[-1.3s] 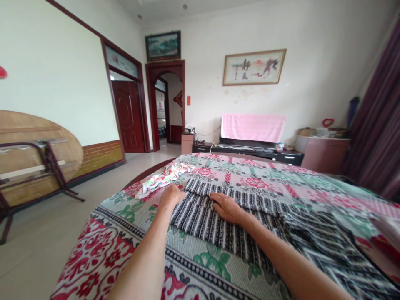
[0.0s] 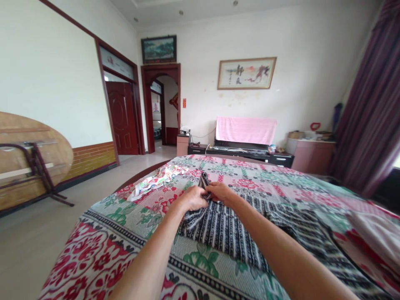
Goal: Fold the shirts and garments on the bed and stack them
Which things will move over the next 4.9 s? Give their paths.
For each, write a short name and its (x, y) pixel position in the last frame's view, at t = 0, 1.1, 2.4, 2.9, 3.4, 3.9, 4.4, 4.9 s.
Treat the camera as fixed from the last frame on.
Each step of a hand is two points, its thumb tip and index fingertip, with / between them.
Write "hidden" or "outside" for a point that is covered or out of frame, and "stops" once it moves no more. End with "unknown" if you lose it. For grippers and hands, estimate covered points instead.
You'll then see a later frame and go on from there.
black and white striped sweater: (256, 230) (277, 241) (283, 240) (283, 240) (283, 240) (283, 240) (279, 240) (272, 240)
left hand: (206, 206)/(207, 203) (233, 239)/(232, 232) (240, 231)/(229, 208) unknown
right hand: (205, 188)/(205, 190) (236, 198)/(236, 192) (232, 204)/(228, 198) (231, 203)/(228, 198) (241, 206)/(232, 201) (255, 230)/(245, 228) (257, 229)/(246, 226) (268, 228)/(262, 221)

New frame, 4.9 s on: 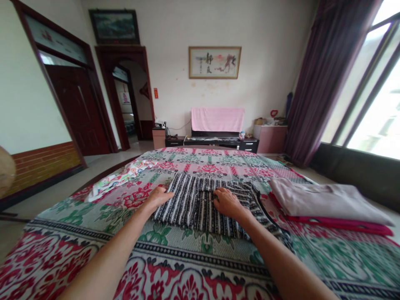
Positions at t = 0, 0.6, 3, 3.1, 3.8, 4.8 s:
black and white striped sweater: (217, 208) (209, 208) (189, 204) (195, 205) (211, 208) (215, 206)
left hand: (173, 195)/(170, 199) (164, 192)/(162, 194) (150, 202)/(157, 198) (150, 201)/(158, 196) (190, 194)/(194, 185) (180, 226)/(190, 192)

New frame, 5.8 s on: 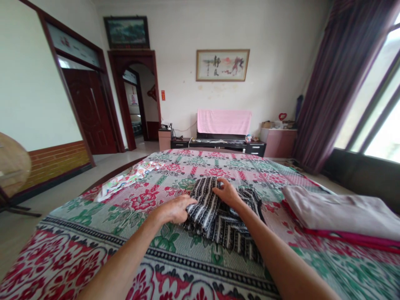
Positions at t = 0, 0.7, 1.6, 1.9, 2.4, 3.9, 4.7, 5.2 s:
black and white striped sweater: (223, 214) (224, 214) (226, 216) (226, 216) (226, 217) (207, 217) stops
left hand: (184, 217)/(199, 208) (182, 231)/(198, 210) (208, 219)/(205, 203) (206, 217)/(203, 197) (194, 215)/(191, 215) (191, 194)/(192, 191) (188, 188)/(188, 191) (189, 188)/(188, 191)
right hand: (215, 189)/(217, 181) (218, 190)/(220, 183) (213, 192)/(210, 187) (214, 191)/(212, 186) (218, 189)/(222, 190) (218, 200)/(211, 203) (204, 201)/(202, 200) (206, 195)/(202, 195)

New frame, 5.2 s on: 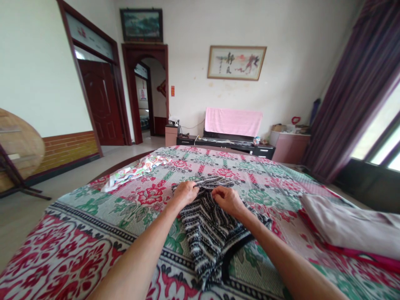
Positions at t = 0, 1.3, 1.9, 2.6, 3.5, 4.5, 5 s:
black and white striped sweater: (214, 221) (218, 218) (215, 219) (212, 210) (212, 212) (209, 212) (205, 183)
left hand: (197, 187)/(196, 190) (193, 186)/(193, 191) (186, 194)/(180, 196) unknown
right hand: (216, 196)/(211, 196) (233, 187)/(230, 192) (229, 192)/(232, 200) (231, 195)/(235, 199) (246, 209)/(231, 195) (236, 218)/(225, 209) unknown

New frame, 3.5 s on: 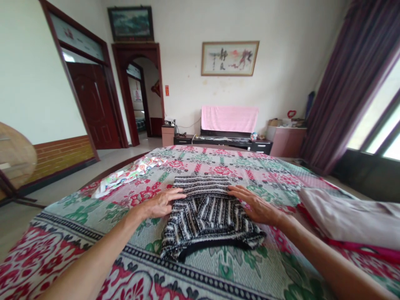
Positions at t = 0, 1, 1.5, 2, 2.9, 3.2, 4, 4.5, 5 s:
black and white striped sweater: (208, 213) (205, 213) (200, 182) (203, 184) (204, 187) (206, 188) (224, 211) (230, 212) (230, 212)
left hand: (169, 207)/(187, 198) (181, 205)/(186, 201) (180, 179)/(179, 185) (176, 179)/(176, 183) (180, 182)/(176, 189) (183, 178)/(180, 183) (190, 194)/(191, 186) (208, 203)/(205, 189) (206, 205)/(200, 190)
right hand: (244, 207)/(228, 193) (233, 217)/(222, 209) unknown

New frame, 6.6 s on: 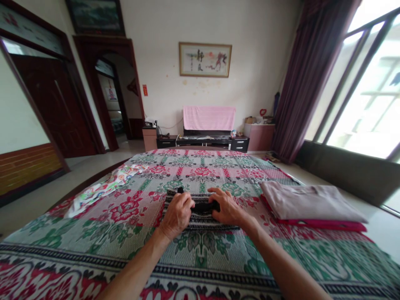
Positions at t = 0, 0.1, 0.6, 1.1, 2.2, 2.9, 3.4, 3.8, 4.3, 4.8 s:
left hand: (186, 207)/(194, 209) (186, 207)/(194, 205) (171, 198)/(170, 188) (164, 197)/(167, 194) (167, 195)/(166, 186) (187, 206)/(182, 194) (186, 205)/(182, 193) (177, 199)/(171, 186) (170, 200)/(166, 204) (172, 199)/(170, 202)
right hand: (216, 212)/(210, 204) (217, 211)/(211, 204) (223, 206)/(215, 195) (223, 207)/(217, 199) (222, 194)/(219, 186) (201, 213)/(197, 202) (221, 201)/(216, 192) (229, 204)/(225, 196) (229, 204)/(229, 211) (226, 206)/(225, 199)

